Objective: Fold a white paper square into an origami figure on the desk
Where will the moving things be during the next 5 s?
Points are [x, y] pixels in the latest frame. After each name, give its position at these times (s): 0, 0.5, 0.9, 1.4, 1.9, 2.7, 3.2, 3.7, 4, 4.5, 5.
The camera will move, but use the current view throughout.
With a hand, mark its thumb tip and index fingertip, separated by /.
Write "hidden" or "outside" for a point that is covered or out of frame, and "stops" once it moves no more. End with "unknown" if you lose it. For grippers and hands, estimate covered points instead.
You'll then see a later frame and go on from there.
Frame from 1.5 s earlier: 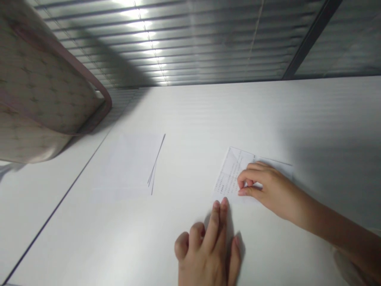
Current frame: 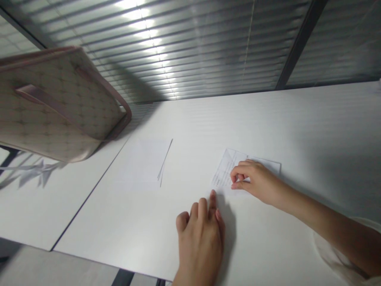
white paper square with printed text: [242, 172] [240, 171] [229, 174] [226, 181] [230, 180] [242, 179] [232, 175] [230, 186] [230, 183] [231, 175] [230, 175]
left hand: [212, 213]/[215, 193] [214, 207]/[219, 190] [220, 211]/[222, 191] [213, 200]/[224, 202] [235, 206]/[241, 200] [235, 209]/[250, 200] [231, 206]/[245, 196] [228, 219]/[241, 199] [232, 216]/[248, 187] [230, 181]/[235, 178] [225, 176]/[225, 177]
right hand: [232, 185]/[235, 185] [231, 186]/[234, 186] [241, 183]/[236, 180] [249, 169]/[246, 172] [249, 208]/[239, 189] [269, 176]/[264, 184] [268, 202]/[262, 198] [268, 194]/[254, 185] [270, 196]/[255, 190] [264, 191]/[263, 191] [264, 182]/[265, 188]

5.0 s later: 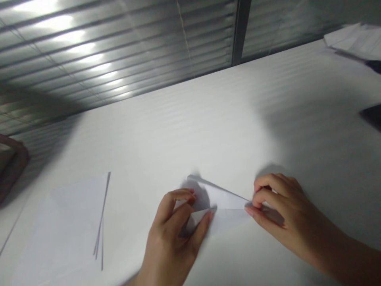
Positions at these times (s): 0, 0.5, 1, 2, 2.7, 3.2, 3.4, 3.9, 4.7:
left hand: [204, 213]/[204, 214] [204, 211]/[202, 216] [207, 218]/[219, 199] [213, 230]/[227, 209] [216, 231]/[228, 208] [216, 230]/[228, 209] [215, 230]/[227, 207] [217, 230]/[227, 208] [217, 227]/[228, 207]
right hand: [254, 203]/[257, 211] [253, 204]/[260, 214] [251, 203]/[258, 212] [260, 199]/[267, 206] [269, 228]/[248, 208] [287, 239]/[261, 214] [265, 250]/[239, 219] [247, 245]/[228, 222] [266, 259]/[241, 225]

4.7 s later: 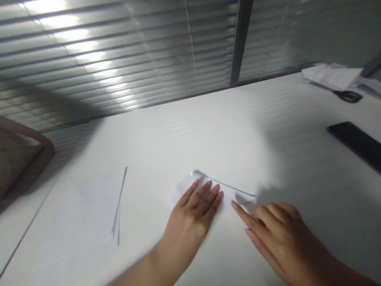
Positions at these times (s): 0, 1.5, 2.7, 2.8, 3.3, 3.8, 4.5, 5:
white paper square with printed text: [211, 196] [208, 211] [223, 206] [219, 204] [215, 196] stops
left hand: [215, 211]/[224, 197] [201, 226]/[199, 209] [192, 242]/[199, 238] [194, 240]/[198, 237] [193, 228]/[187, 235] [198, 237]/[194, 242] [203, 229]/[200, 239] [202, 231]/[200, 243]
right hand: [251, 230]/[233, 208] [228, 216]/[223, 212] [246, 232]/[248, 235] [240, 233]/[239, 233] [227, 199]/[230, 203] [231, 201]/[232, 204] [231, 199]/[229, 198] [231, 198]/[229, 198]

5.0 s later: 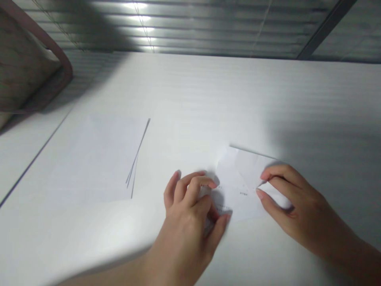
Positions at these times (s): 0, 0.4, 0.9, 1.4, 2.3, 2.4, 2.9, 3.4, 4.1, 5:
left hand: [221, 213]/[216, 224] [225, 213]/[217, 222] [227, 238]/[231, 215] outside/[236, 235] outside/[221, 239] outside/[219, 240] [228, 283]/[218, 235] [212, 271]/[207, 231] [283, 281]/[248, 217] [272, 255]/[239, 213]
right hand: [263, 190]/[263, 190] [265, 204]/[245, 200] [246, 197]/[250, 197] [248, 198]/[249, 197] [247, 200]/[250, 195] [247, 200]/[250, 195] [246, 199]/[249, 196] [247, 200]/[249, 196] [244, 194]/[245, 197] [243, 196]/[242, 197]

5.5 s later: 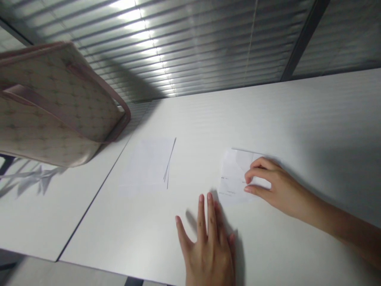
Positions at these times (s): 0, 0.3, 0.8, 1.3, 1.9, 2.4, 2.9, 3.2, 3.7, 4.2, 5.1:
white paper square with printed text: [243, 176] [241, 176] [241, 182] [241, 177] [235, 175] stops
left hand: [220, 230]/[219, 205] [220, 222]/[226, 197] [229, 213]/[245, 203] [248, 210]/[255, 199] [245, 200]/[252, 192] [241, 192]/[248, 185] [234, 187]/[241, 173] [234, 183]/[241, 177] [234, 182]/[240, 178] [239, 191]/[253, 184] [241, 195]/[252, 182]
right hand: [247, 185]/[247, 185] [246, 189]/[243, 183] [279, 178]/[279, 184] [274, 223]/[266, 199] [275, 190]/[257, 184] [274, 188]/[267, 187] [266, 181]/[271, 185] [269, 178]/[272, 184] [267, 177]/[277, 187] [268, 176]/[278, 185] [284, 176]/[291, 181]

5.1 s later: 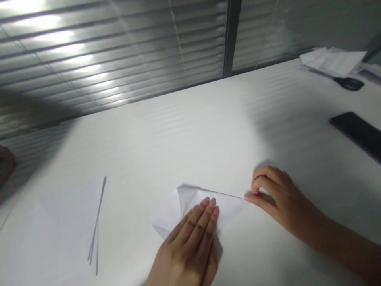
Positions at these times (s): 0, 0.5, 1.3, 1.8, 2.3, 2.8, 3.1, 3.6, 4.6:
left hand: [210, 243]/[221, 216] [213, 243]/[221, 216] [213, 241]/[222, 216] [210, 244]/[219, 216] [211, 243]/[222, 213] [215, 247]/[224, 217] [215, 247]/[225, 219] [194, 244]/[181, 225] unknown
right hand: [250, 192]/[258, 197] [250, 230]/[230, 212] [248, 238]/[228, 222] [276, 230]/[254, 211] [262, 215]/[242, 199] [235, 247]/[216, 234] [236, 241]/[216, 229] [229, 218]/[204, 199] [275, 271]/[259, 221]

